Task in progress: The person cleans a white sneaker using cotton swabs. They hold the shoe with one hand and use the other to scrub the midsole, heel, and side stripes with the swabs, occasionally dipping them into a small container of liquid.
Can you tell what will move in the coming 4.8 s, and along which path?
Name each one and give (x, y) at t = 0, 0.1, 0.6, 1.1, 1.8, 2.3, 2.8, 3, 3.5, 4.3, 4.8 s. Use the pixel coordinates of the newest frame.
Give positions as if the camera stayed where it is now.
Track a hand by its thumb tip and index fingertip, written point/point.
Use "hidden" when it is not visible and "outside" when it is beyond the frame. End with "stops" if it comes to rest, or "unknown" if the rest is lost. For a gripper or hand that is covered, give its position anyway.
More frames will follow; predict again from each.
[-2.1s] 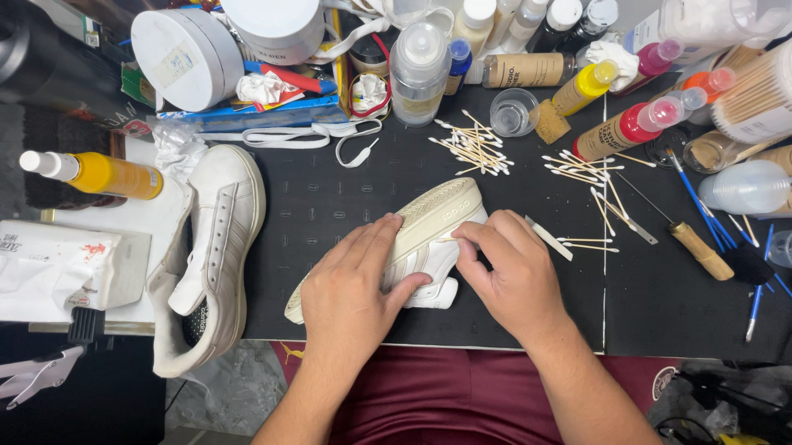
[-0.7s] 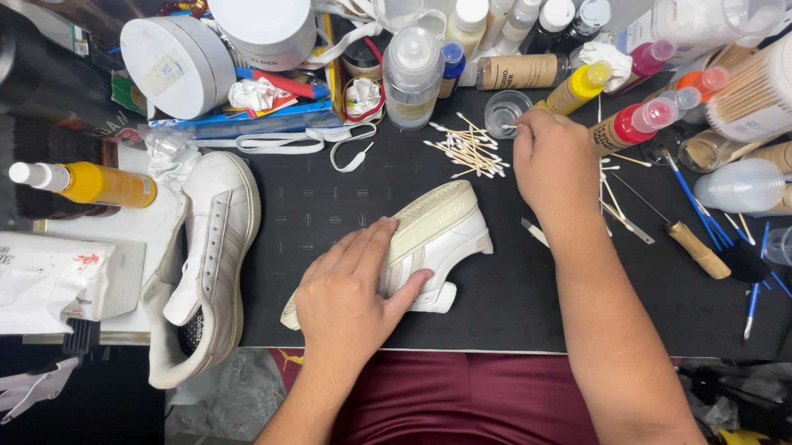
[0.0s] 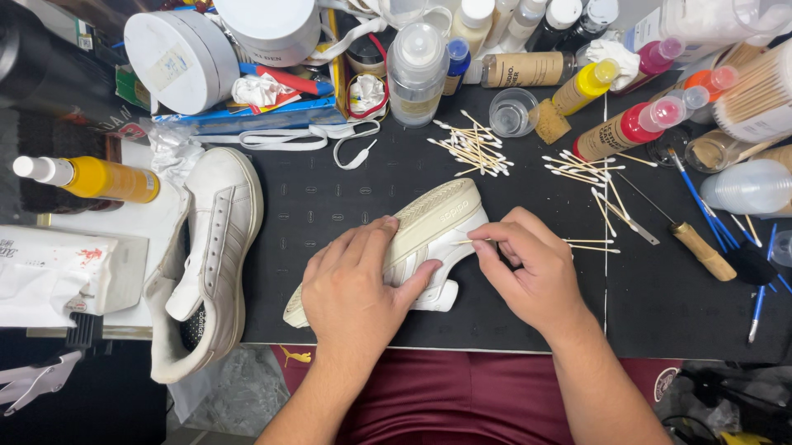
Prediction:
cotton swab: (470, 241) (466, 237) (456, 234) (456, 232) (446, 240) (459, 232) (455, 232) (450, 237) (445, 240) (451, 235) (462, 254)
left hand: (433, 267)/(391, 224) (433, 266)/(392, 223) (431, 266)/(390, 223) (431, 266)/(390, 223) (432, 263)/(390, 222) (430, 264)/(389, 222) (432, 264)/(390, 223) (432, 263)/(390, 222) (432, 264)/(390, 221) (431, 264)/(387, 220) (410, 255)/(391, 219)
right hand: (478, 246)/(474, 232) (475, 244)/(471, 231) (464, 242)/(465, 227) (465, 240)/(463, 225) (453, 248)/(453, 234) (469, 241)/(470, 226) (467, 240)/(468, 226) (461, 245)/(461, 231) (456, 249)/(457, 234) (463, 244)/(461, 229) (472, 256)/(466, 246)

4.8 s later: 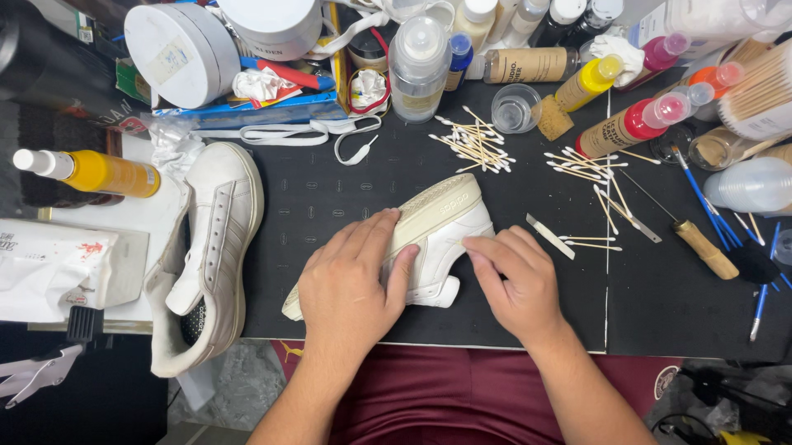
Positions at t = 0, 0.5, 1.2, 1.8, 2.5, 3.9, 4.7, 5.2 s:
cotton swab: (464, 248) (441, 273) (539, 130) (529, 108) (437, 278) (525, 183) (532, 107) (480, 240)
left hand: (412, 248)/(393, 212) (415, 247)/(394, 210) (412, 258)/(392, 214) (409, 257)/(391, 207) (408, 250)/(390, 203) (452, 317)/(453, 298) (418, 280)/(429, 249) (400, 250)/(428, 211)
right hand: (474, 251)/(468, 241) (457, 281)/(448, 268) (542, 133)/(549, 132) (529, 109)/(536, 109) (452, 274)/(451, 264) (530, 187)/(533, 184) (522, 103)/(532, 105) (488, 239)/(496, 231)

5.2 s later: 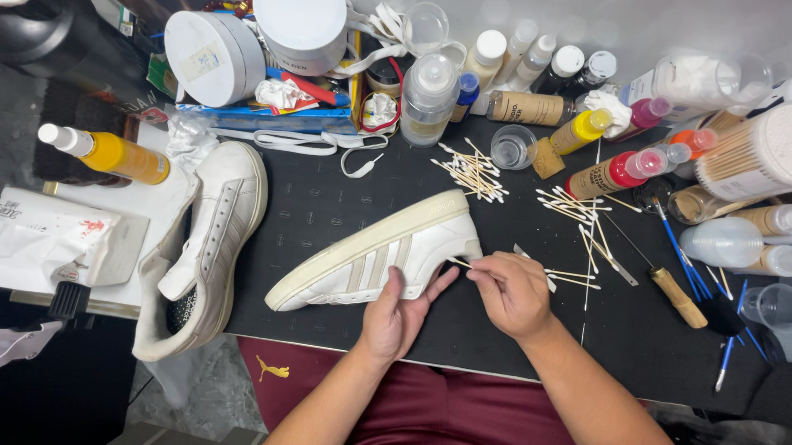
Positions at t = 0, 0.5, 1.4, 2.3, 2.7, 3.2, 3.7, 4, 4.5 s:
white sneaker with beige stripes: (377, 255) (374, 239) stops
cotton swab: (467, 263) (455, 218) (453, 229) (448, 235) (444, 241) (440, 241) (495, 221) (529, 198) (528, 189)
left hand: (391, 266)/(420, 233) (398, 244)/(408, 210) (394, 245)/(408, 212) (394, 247)/(406, 212) (393, 247)/(409, 217) (370, 248)/(404, 214) (414, 253)/(414, 216) (417, 257)/(414, 215) (410, 262)/(405, 216)
right hand: (474, 263)/(482, 256) (461, 226)/(464, 223) (449, 231)/(451, 226) (444, 232)/(443, 227) (436, 240)/(437, 236) (435, 245)/(437, 240) (490, 221)/(489, 216) (514, 201)/(526, 197) (523, 187)/(530, 185)

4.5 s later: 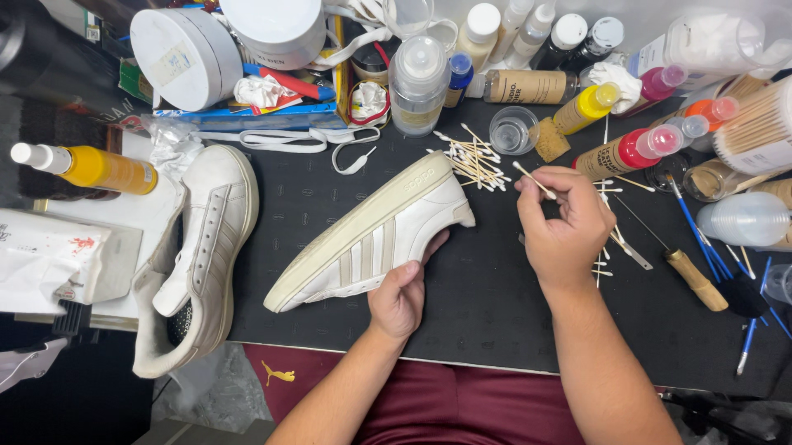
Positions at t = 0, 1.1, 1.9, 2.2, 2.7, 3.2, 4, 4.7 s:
cotton swab: (536, 182) (489, 197) (452, 237) (430, 253) (431, 249) (429, 248) (524, 141) (442, 247)
left hand: (412, 264)/(405, 214) (420, 262)/(410, 213) (416, 261)/(413, 214) (415, 262)/(416, 217) (414, 264)/(415, 217) (413, 264)/(413, 221) (415, 266)/(410, 213) (413, 280)/(418, 231)
right hand: (530, 180)/(538, 178) (489, 198)/(494, 194) (452, 235)/(452, 224) (439, 248)/(440, 242) (442, 246)/(441, 239) (437, 245)/(437, 237) (525, 147)/(527, 139) (455, 244)/(451, 234)

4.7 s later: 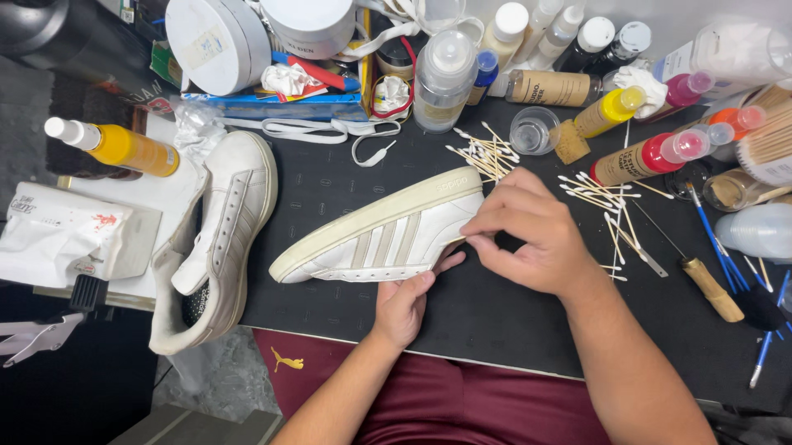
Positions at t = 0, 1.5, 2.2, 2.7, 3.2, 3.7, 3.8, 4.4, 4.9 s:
cotton swab: (462, 237) (447, 244) (446, 230) (553, 143) (545, 139) (436, 232) (438, 221) (431, 235) (432, 246)
left hand: (428, 271)/(434, 223) (423, 271)/(428, 229) (425, 270)/(433, 225) (426, 261)/(433, 224) (428, 264)/(436, 226) (428, 264)/(434, 235) (427, 264)/(432, 237) (427, 271)/(431, 246) (425, 274)/(431, 246)
right hand: (474, 235)/(472, 224) (458, 249)/(453, 236) (454, 234)/(454, 224) (553, 143)/(555, 138) (546, 134)/(551, 135) (450, 238)/(446, 224) (447, 230)/(446, 219) (440, 246)/(439, 235) (444, 251)/(441, 241)

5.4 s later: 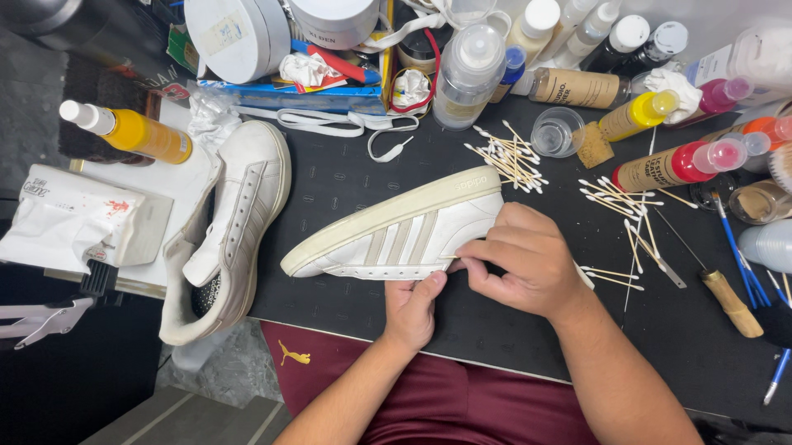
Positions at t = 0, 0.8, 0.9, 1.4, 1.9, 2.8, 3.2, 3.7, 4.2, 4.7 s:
white sneaker with beige stripes: (401, 227) (401, 230) (402, 231) (396, 224) (413, 246) (431, 257) (426, 253) (418, 251) (429, 249) (427, 245)
cotton swab: (454, 257) (578, 168) (577, 170) (600, 217) (639, 231) (610, 197) (599, 209) (591, 219) (580, 205) (568, 117)
left hand: (438, 273)/(446, 243) (463, 286)/(479, 255) (479, 326)/(493, 303) (372, 227)/(361, 186) (385, 286)/(380, 228) (428, 233)/(465, 169) (445, 225)/(471, 136) (446, 177)/(459, 136) (455, 160)/(477, 134) (453, 146)/(466, 129)
right hand: (471, 253)/(468, 245) (574, 167)/(577, 162) (577, 169)/(577, 162) (597, 214)/(600, 209) (625, 225)/(634, 210) (603, 205)/(610, 194) (598, 210)/(606, 195) (588, 227)/(600, 219) (576, 205)/(588, 201) (573, 126)/(582, 125)

